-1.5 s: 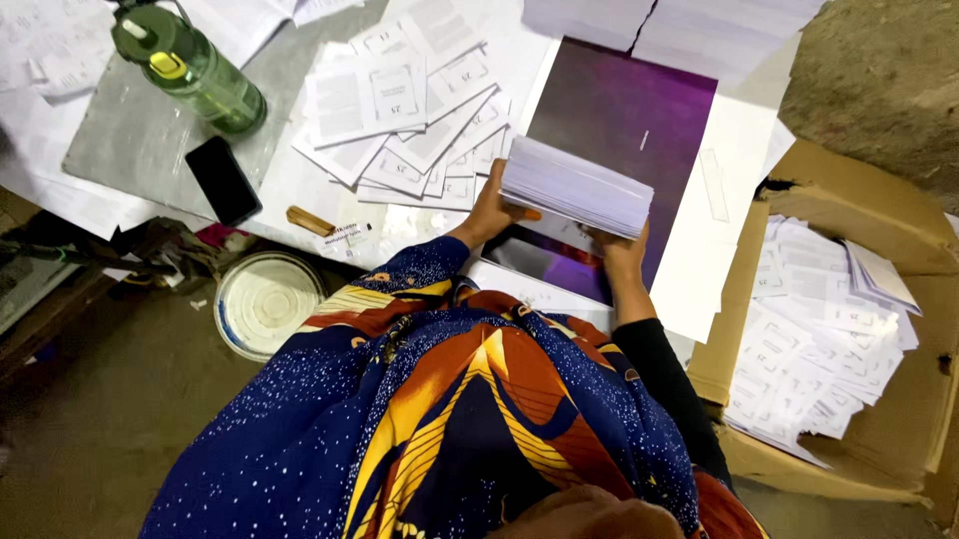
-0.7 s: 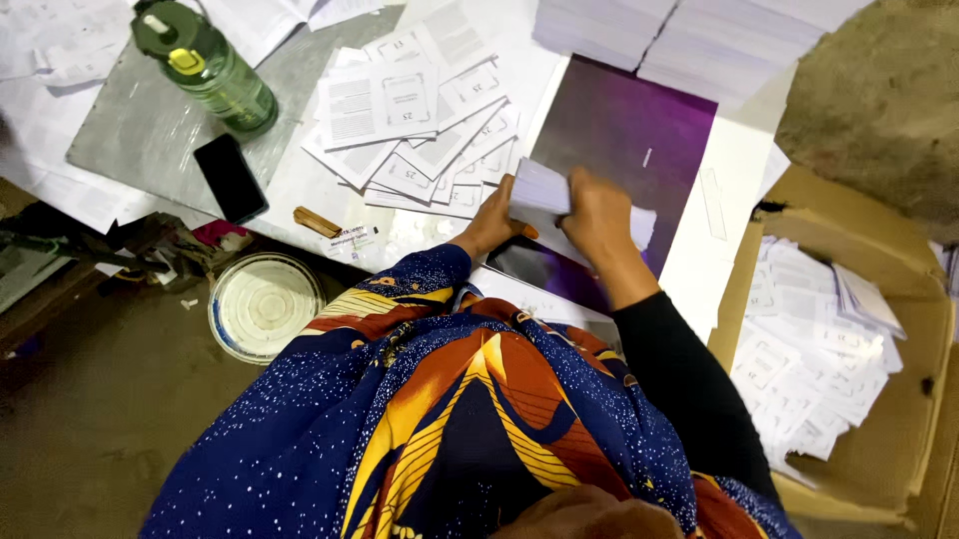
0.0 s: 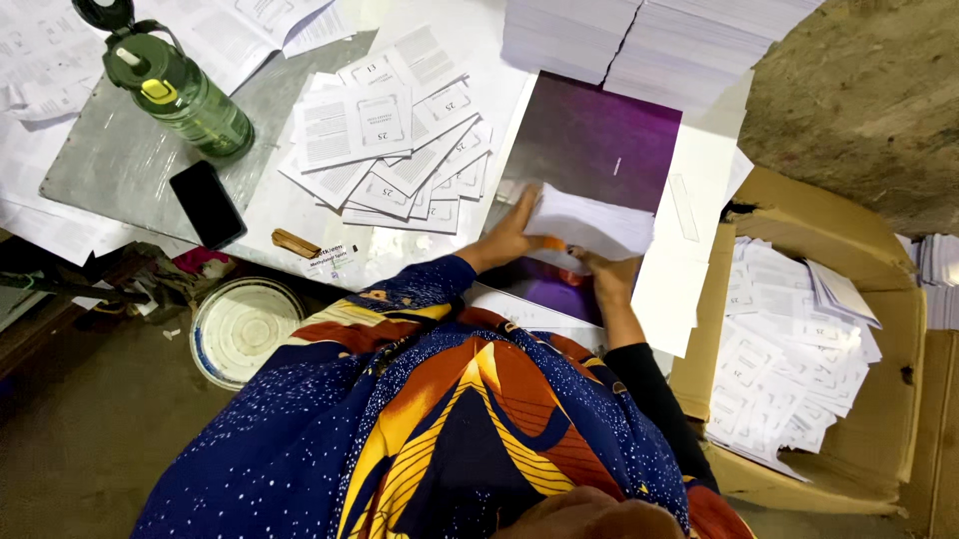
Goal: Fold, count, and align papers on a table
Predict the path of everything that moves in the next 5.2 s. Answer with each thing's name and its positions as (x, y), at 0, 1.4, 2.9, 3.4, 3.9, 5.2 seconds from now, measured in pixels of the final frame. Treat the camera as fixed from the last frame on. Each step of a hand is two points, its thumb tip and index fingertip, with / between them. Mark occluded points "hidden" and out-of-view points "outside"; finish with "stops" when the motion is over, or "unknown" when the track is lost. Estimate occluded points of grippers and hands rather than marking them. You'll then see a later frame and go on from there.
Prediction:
thick stack of folded printed sheets: (590, 229) (601, 208) (581, 261) (572, 240) stops
small stack of folded printed sheets: hidden hidden (597, 233) (571, 209) (496, 236) outside
left hand: (566, 249)/(558, 203) (582, 230)/(558, 171) (581, 235)/(567, 219) (554, 198)/(551, 184) (489, 216)/(488, 210) (403, 230)/(410, 227)
right hand: (569, 249)/(604, 225) (567, 243)/(590, 221) (579, 260)/(602, 252) (632, 231)/(626, 245) (521, 246)/(523, 261) outside

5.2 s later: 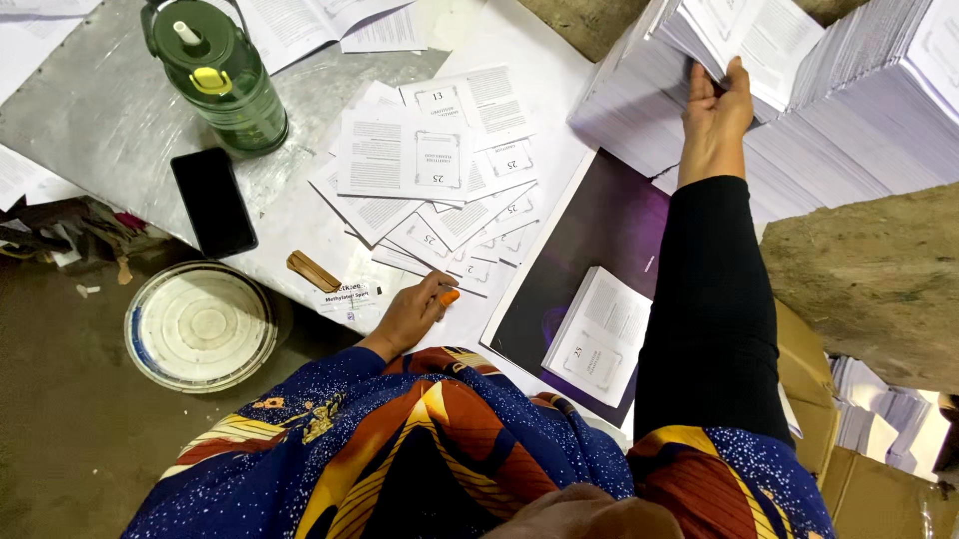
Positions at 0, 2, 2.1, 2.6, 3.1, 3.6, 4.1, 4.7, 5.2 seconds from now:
thick stack of folded printed sheets: (598, 335) (598, 335) (598, 335) (598, 335) (603, 323) (605, 323) (600, 320) (642, 293) (646, 283)
small stack of folded printed sheets: (745, 33) (736, 52) (724, 50) hidden hidden hidden hidden hidden hidden
left hand: (452, 295)/(453, 287) (454, 289)/(455, 280) (454, 291)/(454, 284) (454, 295)/(461, 286) (546, 321)/(547, 303) (595, 323)/(566, 310) (581, 326)/(557, 292) (613, 329)/(598, 290) (430, 204)/(435, 181)
right hand: (734, 57)/(727, 67) (673, 4)/(680, 36) (671, 10)/(684, 5) (635, 277)/(663, 246) (613, 369)/(643, 351) (601, 374)/(636, 356) (591, 357)/(613, 340) (618, 327)/(662, 318) (621, 283)/(666, 272)

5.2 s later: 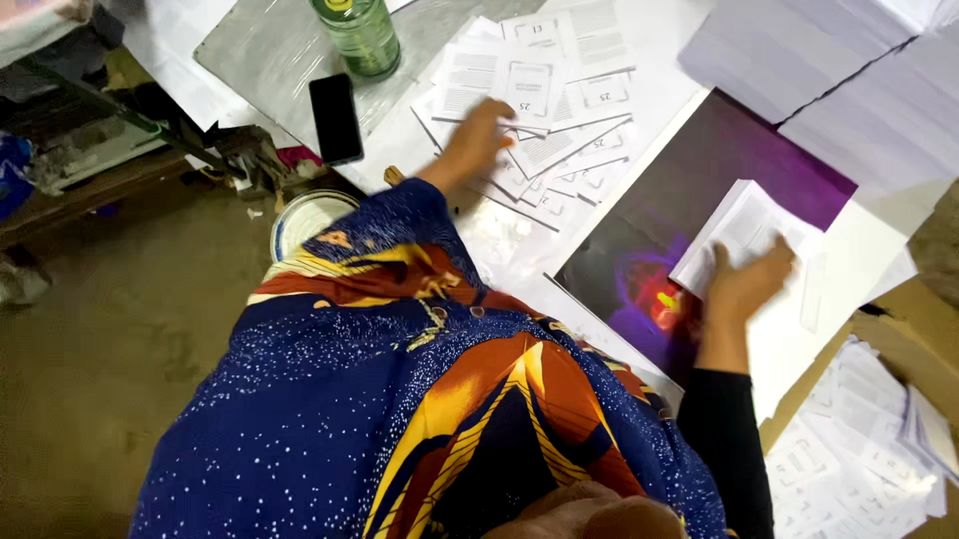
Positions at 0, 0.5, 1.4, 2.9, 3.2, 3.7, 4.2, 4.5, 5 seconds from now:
loose bunch of folded printed sheets: (547, 145) (553, 126) (550, 104) (604, 235) (620, 275) (609, 241) (620, 214) (617, 211) (628, 225)
left hand: (512, 141)/(519, 117) (535, 43)/(527, 10) (531, 66)/(524, 50) (588, 256)/(589, 218) (567, 291)/(581, 245) (547, 273)/(555, 221) (573, 253)/(572, 173) (584, 254)/(583, 164) (586, 259)/(580, 186)
right hand: (711, 243)/(770, 235) (594, 172)/(592, 171) (538, 115)/(552, 120) (652, 270)/(649, 260) (661, 333)/(641, 310) (591, 310)/(622, 279) (621, 265)/(696, 208) (621, 263)/(692, 196) (678, 284)/(703, 248)

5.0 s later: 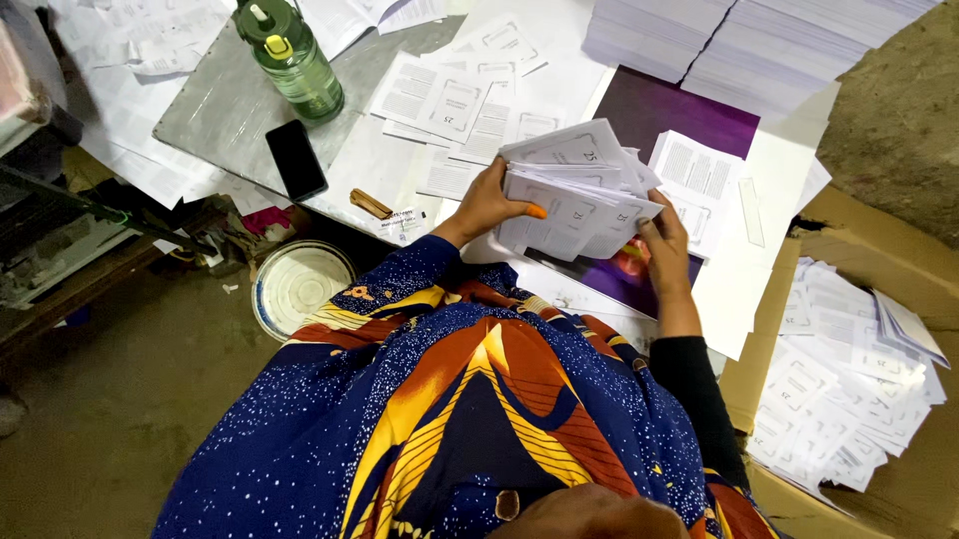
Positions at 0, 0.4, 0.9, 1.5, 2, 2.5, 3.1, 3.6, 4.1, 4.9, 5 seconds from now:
loose bunch of folded printed sheets: (577, 190) (579, 197) (583, 201) (585, 202) (574, 201) (587, 205) (569, 193) (573, 201) (570, 216) stops
left hand: (546, 221)/(525, 161) (539, 229)/(531, 152) (543, 225)/(533, 150) (543, 224)/(534, 159) (546, 223)/(539, 165) (550, 231)/(539, 168) (556, 241)/(536, 172) (559, 246)/(533, 182) (556, 252)/(533, 191) stops
right hand: (632, 222)/(644, 188) (668, 215)/(665, 197) (690, 217)/(686, 185) (682, 206)/(665, 184) (603, 169)/(609, 140) (660, 238)/(699, 180) (561, 246)/(593, 200) (554, 260)/(586, 215) (581, 268)/(664, 179) (620, 244)/(628, 221) (631, 240)/(624, 232)

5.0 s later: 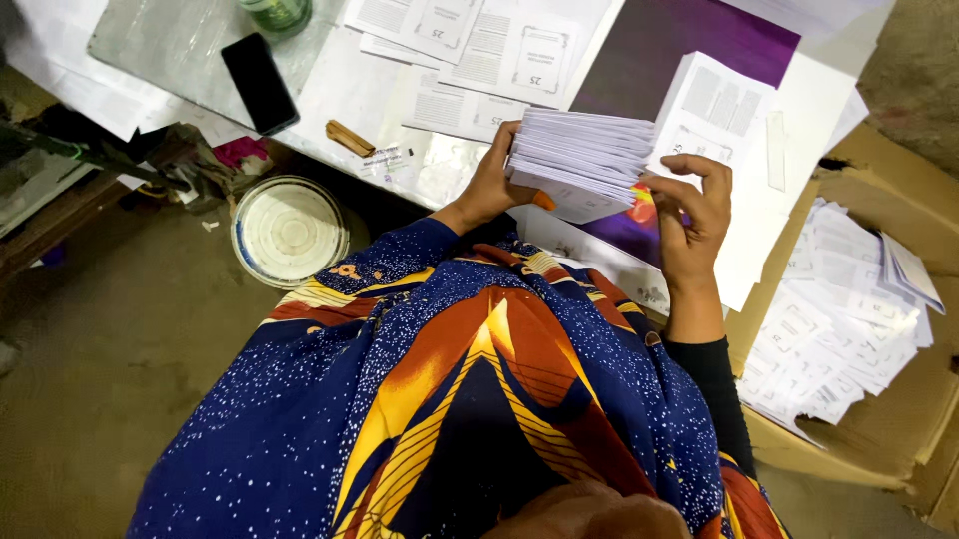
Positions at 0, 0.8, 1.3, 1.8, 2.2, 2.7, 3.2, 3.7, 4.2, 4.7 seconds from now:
thin bundle of folded printed sheets: hidden hidden hidden hidden hidden (589, 186) (749, 203) (742, 205) (570, 206) (578, 203)
left hand: (556, 202)/(535, 132) (556, 204)/(534, 131) (558, 206)/(536, 133) (551, 199)/(526, 107) (543, 186)/(545, 153) (543, 185)/(542, 145) (558, 183)/(541, 108) (560, 179)/(542, 113) (525, 178)/(539, 131) (521, 187)/(537, 132)
right hand: (648, 190)/(640, 180) (644, 191)/(652, 194) (650, 190)/(646, 189) (650, 194)/(648, 197) (649, 193)/(646, 198) (652, 201)/(679, 195) (809, 241)/(825, 241) (790, 248)/(808, 249) (627, 208)/(624, 207) (616, 207)/(641, 186)

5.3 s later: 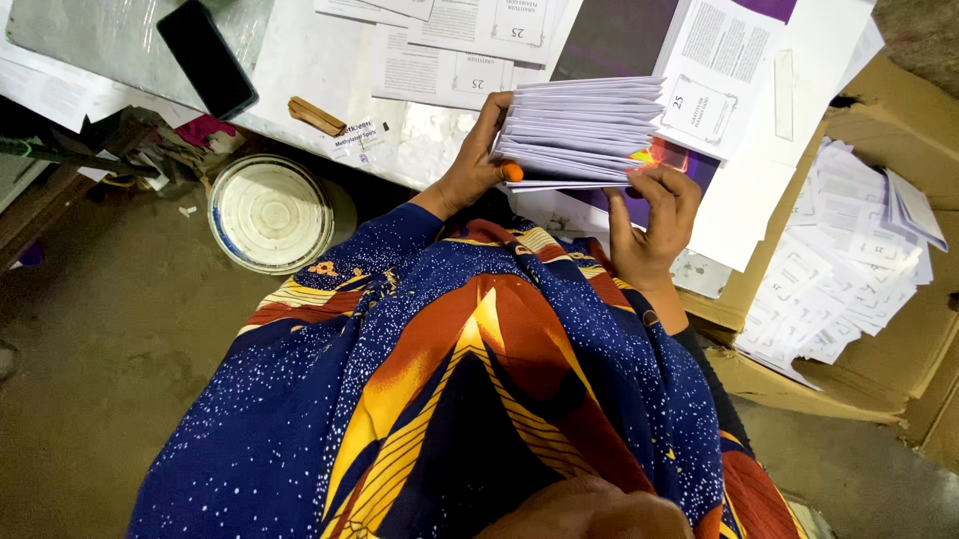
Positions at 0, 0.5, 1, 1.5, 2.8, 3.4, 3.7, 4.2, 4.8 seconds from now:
loose bunch of folded printed sheets: (580, 127) (578, 125) (578, 124) (582, 116) (571, 114) (573, 111) (572, 112) (571, 112) (564, 107)
thin bundle of folded printed sheets: (569, 184) (569, 192) (570, 197) (605, 196) (815, 74) (704, 74) stops
single folded printed sheet: hidden hidden hidden hidden hidden hidden hidden (559, 158) (592, 201)
left hand: (515, 174)/(527, 103) (517, 173)/(524, 100) (521, 172)/(525, 97) (526, 177)/(523, 95) (544, 150)/(524, 103) (537, 150)/(520, 95) (542, 157)/(521, 97) (544, 176)/(520, 98) (531, 150)/(511, 94)
right hand: (618, 186)/(632, 174) (618, 180)/(629, 162) (625, 183)/(622, 174) (615, 193)/(615, 191) (757, 135)/(769, 126) (668, 149)/(664, 144) (638, 158)/(645, 140) (604, 173)/(609, 177) (650, 233)/(637, 233)

